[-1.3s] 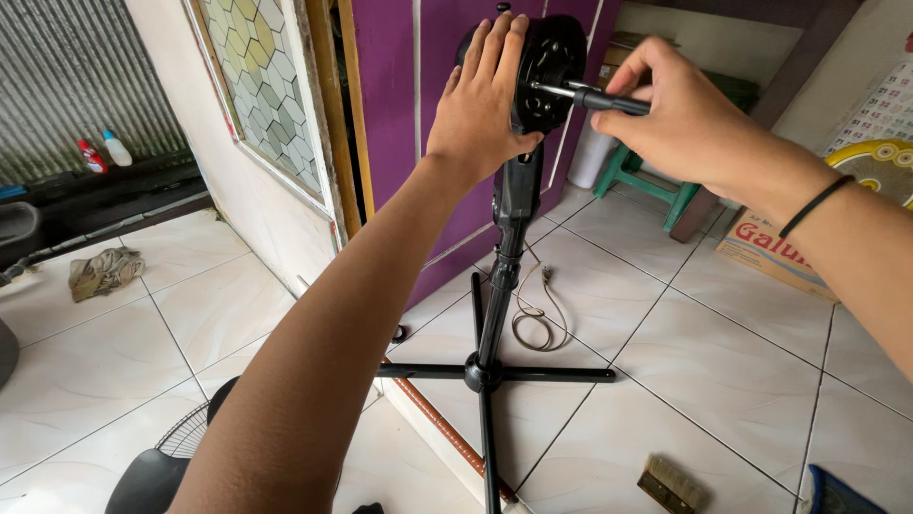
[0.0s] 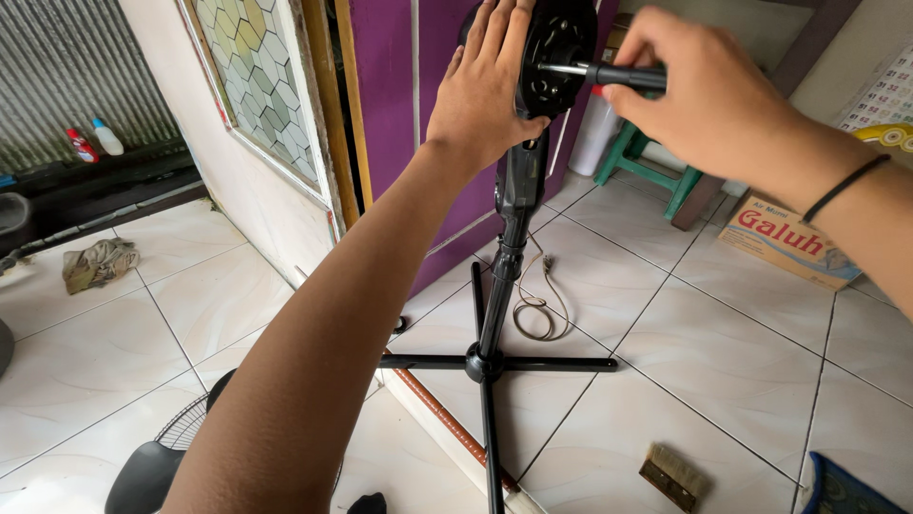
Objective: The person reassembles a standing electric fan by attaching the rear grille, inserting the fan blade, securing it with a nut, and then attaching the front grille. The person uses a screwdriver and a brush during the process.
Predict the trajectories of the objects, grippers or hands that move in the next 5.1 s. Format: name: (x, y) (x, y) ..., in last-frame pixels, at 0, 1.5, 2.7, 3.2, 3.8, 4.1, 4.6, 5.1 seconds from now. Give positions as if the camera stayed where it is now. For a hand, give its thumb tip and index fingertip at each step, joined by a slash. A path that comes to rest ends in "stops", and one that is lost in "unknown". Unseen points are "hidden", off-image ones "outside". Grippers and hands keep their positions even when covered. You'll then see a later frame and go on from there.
black-handled screwdriver: (605, 74) (594, 80) (617, 148) (593, 285) (568, 443) stops
left hand: (541, 123)/outside (539, 125)/outside (534, 118)/(523, 20) (519, 178)/(470, 121) (495, 396)/(490, 367) (485, 396)/(481, 368) (467, 376)/(462, 351) (386, 341)/(381, 310)
right hand: (610, 94)/(630, 77) (605, 106)/(622, 78) (611, 165)/(623, 153) (581, 282)/(598, 273) (561, 443)/(571, 434) (560, 439)/(569, 422) (532, 369)/(536, 366) (464, 328)/(462, 331)

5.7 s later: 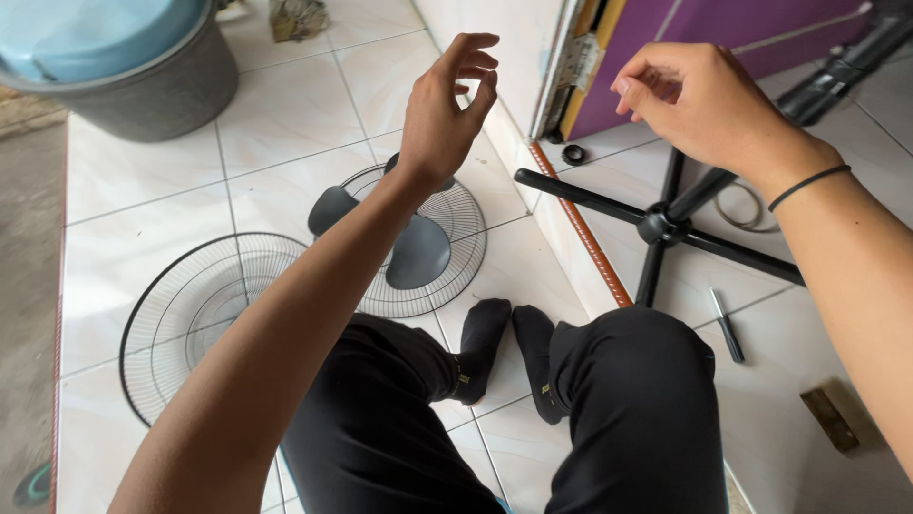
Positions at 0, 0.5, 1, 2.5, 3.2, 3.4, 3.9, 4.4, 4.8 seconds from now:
black wire rear fan grille with perforated hub: (221, 326) (221, 326) (221, 326) (265, 352) (310, 226) (361, 171) (531, 85) outside outside
left hand: (492, 79)/(494, 42) (287, 82)/(270, 62) (195, 228)/(190, 214) (251, 409)/(268, 355) (289, 289)/(309, 229) (333, 240)/(363, 177) (452, 162)/(526, 90) (637, 100)/outside (746, 31)/outside
right hand: (621, 89)/(622, 95) (423, 93)/(427, 87) (285, 201)/(289, 193) (311, 364)/(267, 351) (362, 251)/(309, 227) (414, 207)/(367, 174) (580, 157)/(541, 90) (830, 113)/(826, 2) outside

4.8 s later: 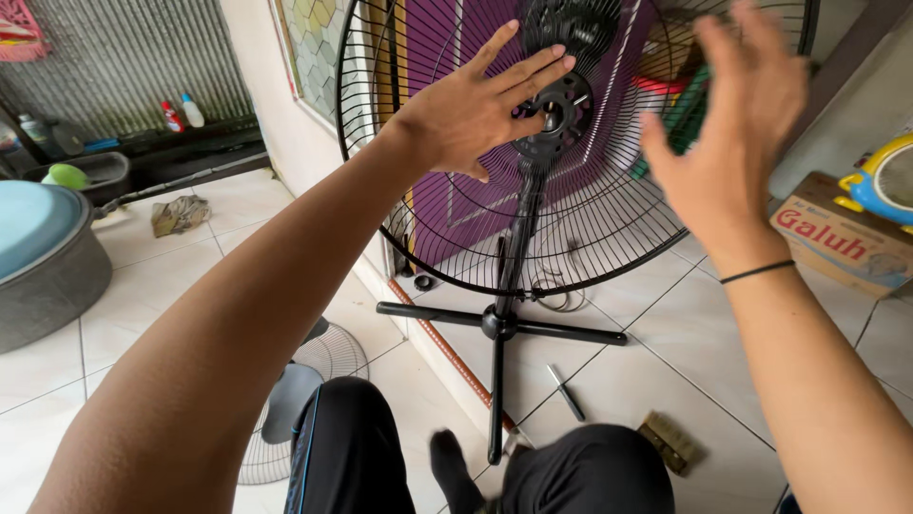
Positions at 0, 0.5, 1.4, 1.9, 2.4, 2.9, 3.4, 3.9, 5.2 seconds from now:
black wire rear fan grille with perforated hub: (556, 114) (595, 61) (579, 38) (578, 37) (576, 36) (585, 44) (593, 48) (593, 38) (586, 36)
left hand: (484, 183)/(541, 116) (517, 139)/(572, 65) (507, 113)/(590, 0) unknown
right hand: (651, 127)/(709, 39) (791, 109)/(770, 115) (750, 86)/(731, 100) (747, 85)/(798, 69) (574, 100)/(594, 2) (524, 231)/(542, 212) (536, 185)/(547, 187) (537, 181)/(550, 184) (608, 93)/(616, 14)

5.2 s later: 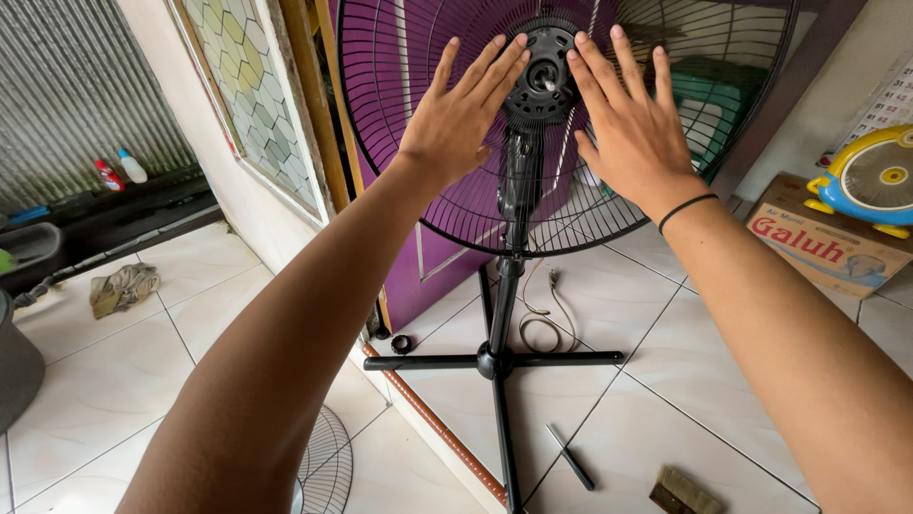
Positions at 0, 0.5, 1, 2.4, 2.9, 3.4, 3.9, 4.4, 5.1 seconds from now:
black wire rear fan grille with perforated hub: (545, 77) (545, 67) (540, 73) (533, 221) stops
black plastic ring nut: (401, 344) (401, 344) (401, 344) (401, 344) (401, 344) (413, 333) (446, 327) (498, 374) (503, 327)
small black blade cap knob: (381, 333) (381, 333) (381, 333) (381, 333) (381, 333) (397, 322) (421, 334) (476, 395) (464, 415)
left hand: (487, 153)/(524, 56) (493, 166)/(517, 74) (497, 171)/(510, 88) (372, 300)/(359, 257) (393, 337)/(380, 314) (393, 331)/(392, 314) (424, 346)/(421, 319) (470, 406)/(483, 379) (463, 304)/(465, 278)
right hand: (576, 137)/(576, 55) (568, 171)/(571, 86) (569, 165)/(564, 98) (415, 313)/(407, 294) (419, 336)/(423, 322) (409, 345)/(422, 325) (447, 342)/(453, 318) (503, 393)/(499, 364) (511, 348)/(500, 297)

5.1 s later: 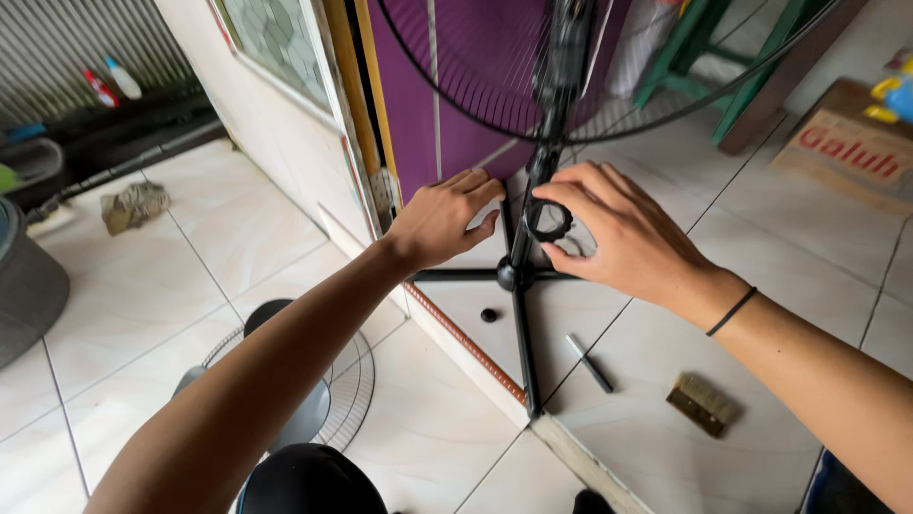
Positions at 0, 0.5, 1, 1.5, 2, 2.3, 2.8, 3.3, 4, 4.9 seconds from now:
black wire rear fan grille with perforated hub: (585, 43) (585, 43) outside outside outside outside outside stops
black plastic ring nut: (548, 218) outside outside outside outside stops
left hand: (492, 216)/(496, 188) (545, 40)/outside (560, 20)/outside (564, 10)/outside outside outside outside outside outside outside
right hand: (549, 250)/(541, 194) (626, 28)/outside outside outside outside outside outside outside outside outside

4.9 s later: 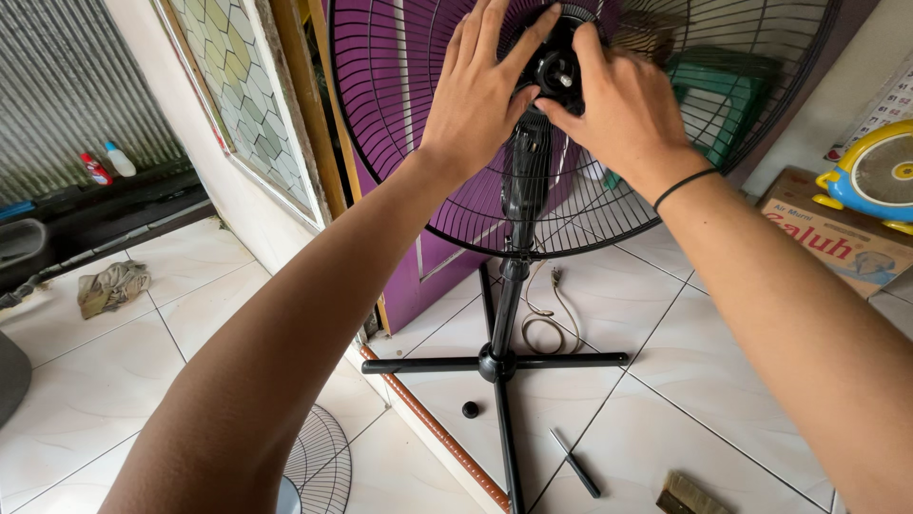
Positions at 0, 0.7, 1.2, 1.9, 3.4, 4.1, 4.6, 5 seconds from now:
left hand: (532, 85)/(552, 6) (534, 80)/(554, 11) (534, 78)/(553, 13) (533, 82)/outside (529, 87)/outside (513, 95)/outside (522, 90)/(530, 6) (522, 92)/outside
right hand: (542, 103)/(583, 37) (537, 95)/(575, 56) (568, 116)/(574, 29) (545, 107)/(583, 29) (557, 109)/(568, 25) (554, 105)/(572, 33) (555, 101)/(577, 49) (565, 107)/(584, 36)

